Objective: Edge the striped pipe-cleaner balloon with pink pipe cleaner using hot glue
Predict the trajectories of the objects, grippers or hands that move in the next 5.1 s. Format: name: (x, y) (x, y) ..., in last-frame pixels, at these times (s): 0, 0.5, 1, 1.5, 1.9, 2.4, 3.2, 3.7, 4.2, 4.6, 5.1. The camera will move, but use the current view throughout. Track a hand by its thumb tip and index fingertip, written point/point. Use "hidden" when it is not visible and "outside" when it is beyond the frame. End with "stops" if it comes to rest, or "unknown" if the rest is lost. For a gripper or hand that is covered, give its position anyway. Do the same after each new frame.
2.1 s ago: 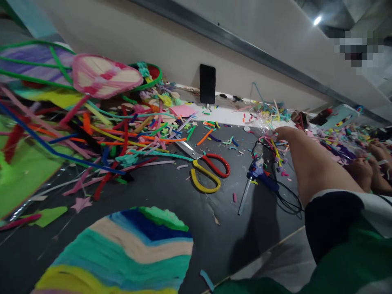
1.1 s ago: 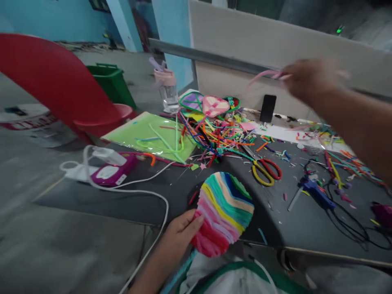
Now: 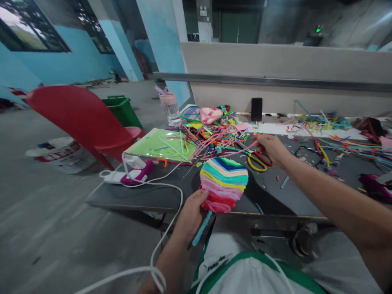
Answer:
striped pipe-cleaner balloon: (223, 185) (231, 191) (232, 196) (243, 195) outside (268, 288) (260, 280) (254, 278) (256, 285) (256, 286) (249, 280)
single pink pipe cleaner: (239, 152) (230, 164) (225, 162) (240, 151) (256, 237) (221, 219) (216, 219) (214, 221) (229, 221) (230, 221) (225, 217)
left hand: (212, 190)/(217, 189) (221, 195)/(211, 207) (249, 175)/(251, 174) (239, 159)/(235, 160) (254, 252)/(254, 247) (264, 247)/(272, 240) (258, 237)/(258, 233) (252, 234)/(250, 231) (269, 249)/(275, 248) (268, 249)/(275, 249) (266, 245)/(268, 245)
right hand: (256, 136)/(252, 140) (258, 171)/(254, 169) (253, 177)/(249, 175) (255, 188)/(247, 178) outside (274, 265)/(266, 260) (277, 250)/(271, 257) (291, 277)/(283, 280) (285, 271)/(279, 275) (292, 267)/(275, 264) (281, 262)/(271, 258)

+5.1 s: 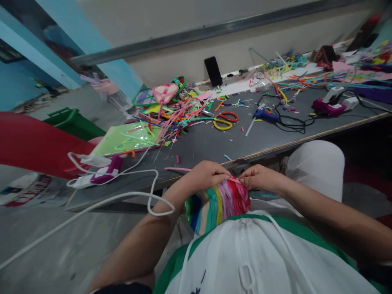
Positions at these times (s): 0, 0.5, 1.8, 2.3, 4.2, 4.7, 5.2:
striped pipe-cleaner balloon: (217, 204) (214, 203) (226, 190) (225, 193) (223, 193) (224, 191) (227, 192)
single pink pipe cleaner: (187, 170) (183, 171) (166, 181) (215, 164) (158, 161) (153, 161) (227, 165)
left hand: (228, 177)/(232, 178) (223, 173)/(223, 177) (213, 163)/(217, 164) (210, 170)/(211, 171) unknown
right hand: (238, 182)/(236, 186) (242, 189)/(238, 193) (224, 162)/(226, 168) (225, 168)/(225, 168) (223, 171)/(220, 172) (225, 169)/(222, 169) (229, 169)/(229, 170)

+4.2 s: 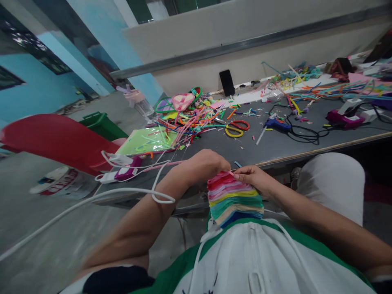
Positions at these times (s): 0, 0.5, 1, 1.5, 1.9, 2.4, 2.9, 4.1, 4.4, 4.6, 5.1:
striped pipe-cleaner balloon: (234, 198) (235, 197) (237, 198) (237, 197) (236, 197) (238, 197) (238, 193) (240, 194) (240, 194) (240, 187) (237, 176)
single pink pipe cleaner: (176, 163) (172, 163) (238, 172) (238, 170) (237, 168) (239, 169) (231, 165) (228, 168) (229, 168) (214, 175) (211, 164)
right hand: (234, 177)/(231, 178) (236, 175)/(233, 175) (240, 175)/(240, 176) (241, 175)/(238, 174) (237, 173)/(237, 172) (238, 172)/(238, 171) (241, 170)/(242, 168) (245, 170)/(245, 167) (248, 170)/(247, 168) (247, 162)/(247, 160) (242, 151)/(243, 149)

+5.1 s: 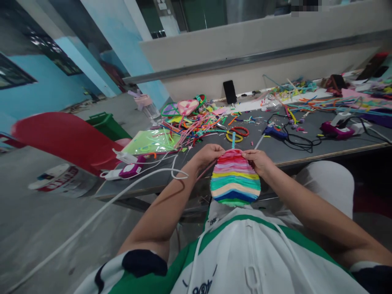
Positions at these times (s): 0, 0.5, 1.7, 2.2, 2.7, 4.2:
single pink pipe cleaner: (211, 165) (211, 163) (210, 161) (209, 157) (209, 160) (230, 150)
left hand: (228, 152)/(225, 156) (224, 153)/(223, 157) (223, 154)/(230, 148) (224, 150)/(228, 144) (230, 144)/(230, 148) (229, 150)/(227, 152)
right hand: (241, 155)/(242, 153) (237, 155)/(239, 154) (236, 153)/(237, 152) (235, 151)/(237, 151) (233, 150)/(234, 150) (233, 154)/(234, 152)

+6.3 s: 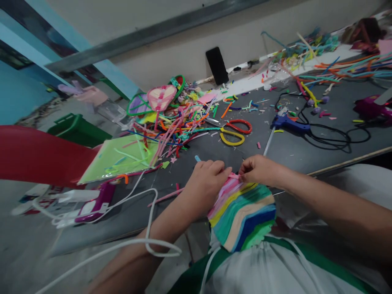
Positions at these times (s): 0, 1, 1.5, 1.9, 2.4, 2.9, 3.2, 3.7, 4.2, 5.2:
striped pipe-cleaner balloon: (241, 212) (260, 248) (258, 241) stops
single pink pipe cleaner: (175, 194) (197, 267) (203, 261) (206, 252) (209, 248) (210, 247) (209, 247) (211, 245) stops
left hand: (225, 181)/(231, 171) (240, 217)/(244, 215) (239, 215)/(243, 212) (240, 214)/(243, 209) (236, 216)/(244, 209) (241, 217)/(243, 209) stops
right hand: (242, 180)/(241, 180) (252, 212)/(248, 206) (250, 213)/(245, 204) (250, 209)/(246, 204) (249, 208)/(246, 205) (249, 208)/(246, 204) (249, 207)/(246, 203) (251, 202)/(244, 200) (251, 208)/(245, 203) (252, 206)/(246, 204)

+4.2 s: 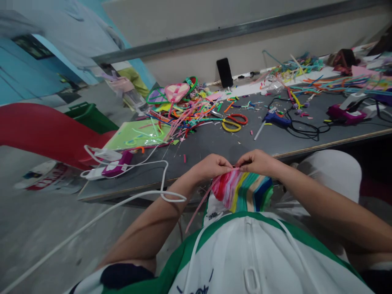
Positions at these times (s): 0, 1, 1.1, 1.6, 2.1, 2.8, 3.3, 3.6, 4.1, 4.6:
striped pipe-cleaner balloon: (242, 190) (241, 192) (241, 191) (241, 189) (241, 188) (239, 182) (234, 185) stops
blue hot glue gun: (276, 118) (276, 118) (276, 118) (274, 115) (284, 119) (310, 129) (274, 182) (268, 189) (265, 191) (264, 191)
right hand: (240, 170)/(236, 168) (241, 169)/(236, 169) (240, 169)/(236, 169) (277, 121)/(276, 113) unknown

